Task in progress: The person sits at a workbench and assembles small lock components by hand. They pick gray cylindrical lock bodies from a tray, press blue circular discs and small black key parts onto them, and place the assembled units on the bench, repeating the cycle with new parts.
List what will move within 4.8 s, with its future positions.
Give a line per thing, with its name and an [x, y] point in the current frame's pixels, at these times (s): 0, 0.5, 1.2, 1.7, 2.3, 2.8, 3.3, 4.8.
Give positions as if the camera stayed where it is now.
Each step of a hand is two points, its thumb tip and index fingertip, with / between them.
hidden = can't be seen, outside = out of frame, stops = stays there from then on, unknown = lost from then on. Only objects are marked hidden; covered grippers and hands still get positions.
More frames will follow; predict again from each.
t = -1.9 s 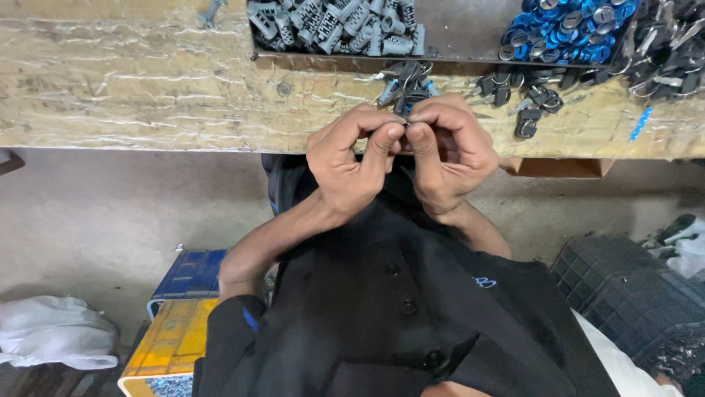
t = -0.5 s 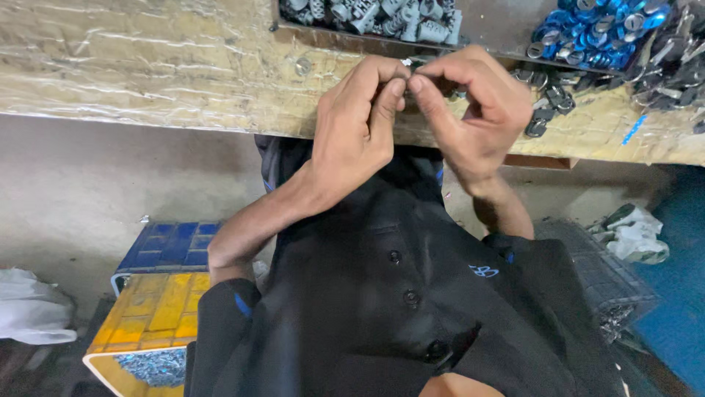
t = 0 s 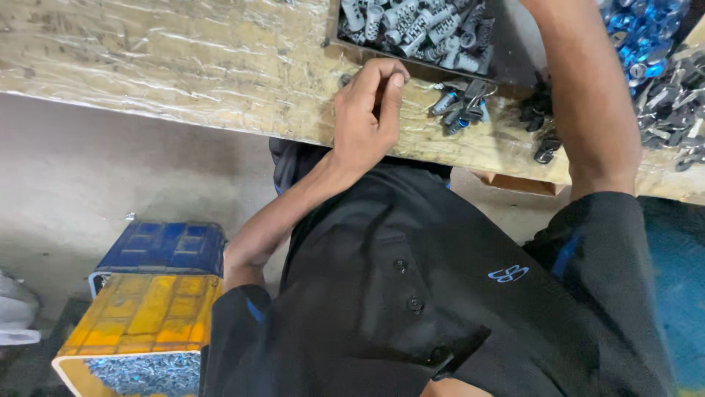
gray cylindrical lock body: hidden hidden hidden hidden hidden hidden [537, 41] [458, 132]
left hand: [398, 77]/[399, 74] [411, 88]/[420, 94] [427, 124]/[435, 124] [433, 121]/[439, 123] [424, 121]/[431, 126] [417, 107]/[419, 109] [427, 99]/[432, 109] [448, 123]/[447, 129]

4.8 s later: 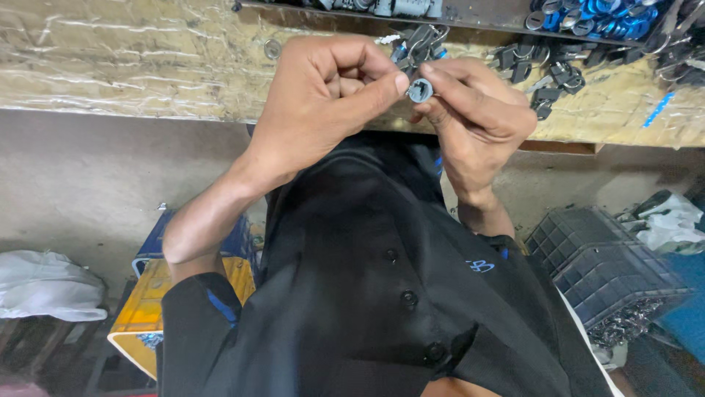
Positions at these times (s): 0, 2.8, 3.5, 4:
gray cylindrical lock body: [420, 90] [377, 83] [386, 159] [363, 103]
blue circular lock cap: hidden hidden [397, 144] [368, 99]
left hand: [398, 81]/[401, 88] [376, 74]/[375, 65] [390, 146]/[392, 133] [367, 97]/[371, 88]
right hand: [417, 96]/[427, 70] [484, 12]/[482, 4] [376, 170]/[398, 133] [378, 121]/[390, 95]

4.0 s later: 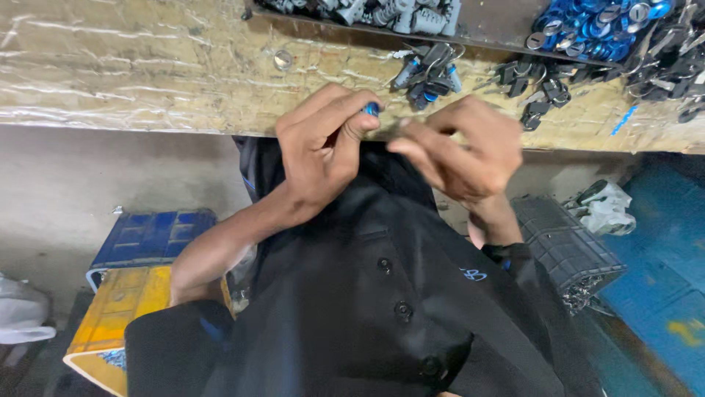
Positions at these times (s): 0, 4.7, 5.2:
left hand: [373, 107]/[376, 98] [342, 57]/[341, 60] [412, 69]/[415, 75]

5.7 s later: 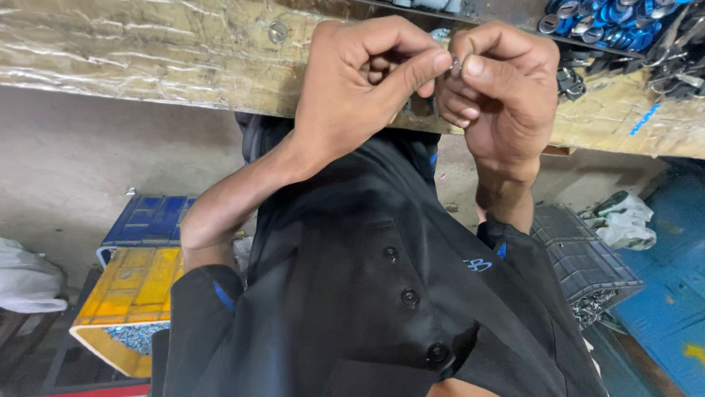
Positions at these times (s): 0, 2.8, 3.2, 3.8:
left hand: [443, 57]/[439, 70] [378, 22]/[376, 22] [373, 30]/[376, 34] [383, 59]/[397, 57]

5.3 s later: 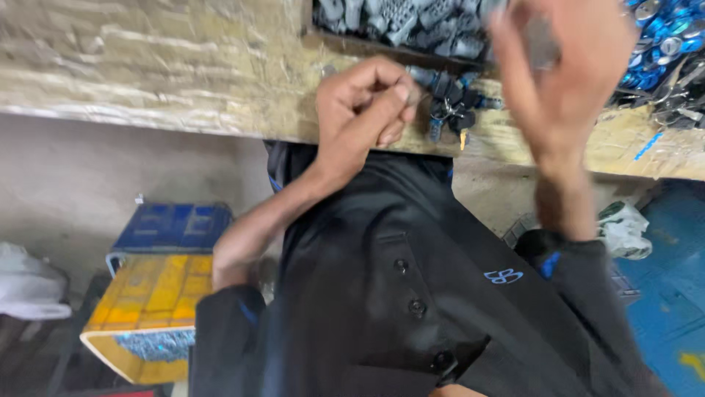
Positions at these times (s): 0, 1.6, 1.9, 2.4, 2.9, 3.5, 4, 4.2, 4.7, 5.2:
gray cylindrical lock body: hidden hidden [412, 106] [419, 112] [432, 113] [450, 124] [439, 135] [443, 134] [458, 144] [445, 131]
left hand: [399, 91]/[407, 99] [397, 82]/[402, 82] [405, 87]/[412, 84] [408, 96]/[413, 94] [404, 97]/[409, 100] [424, 108]/[433, 112] [430, 111]/[436, 118] [430, 112]/[436, 120] [429, 123]/[427, 130] [429, 123]/[432, 127]
right hand: [510, 18]/outside [646, 22]/[613, 68] [407, 130]/[442, 99] [418, 118]/[435, 100] [428, 120]/[446, 101] [437, 119]/[470, 119] [431, 125]/[462, 138] [436, 125]/[463, 133] [447, 135]/[474, 127] [438, 133]/[451, 115]

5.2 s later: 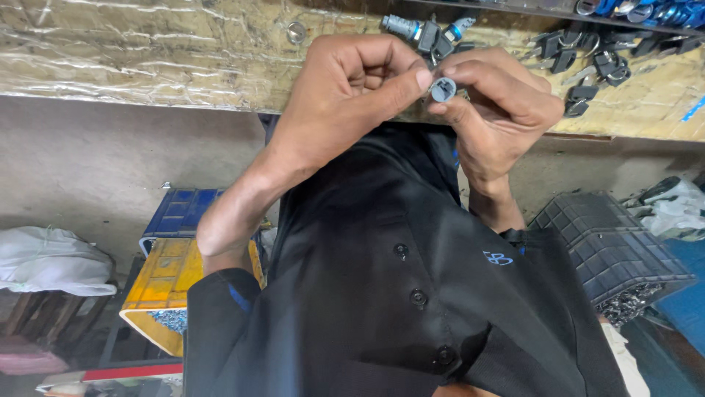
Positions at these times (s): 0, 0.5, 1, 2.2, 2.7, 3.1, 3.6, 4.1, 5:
bunch of black-headed keys with lock cylinders: [436, 39] [436, 39] [436, 39] [436, 39] [436, 39] [436, 39] [436, 39] [436, 39] [456, 97]
gray cylindrical lock body: [443, 89] [437, 95] [438, 92] [379, 50] [392, 47] [388, 53] [414, 160] [437, 111] [407, 76]
blue circular lock cap: hidden hidden hidden hidden hidden hidden [429, 153] [440, 106] [416, 74]
left hand: [420, 79]/[425, 85] [423, 80]/[421, 91] [422, 76]/[407, 83] [380, 47]/[373, 36] [392, 48]/[386, 35] [388, 44]/[386, 35] [427, 146]/[426, 127] [462, 93]/[465, 93] [421, 87]/[423, 65]
right hand: [435, 92]/[449, 70] [453, 93]/[436, 78] [448, 88]/[447, 72] unknown

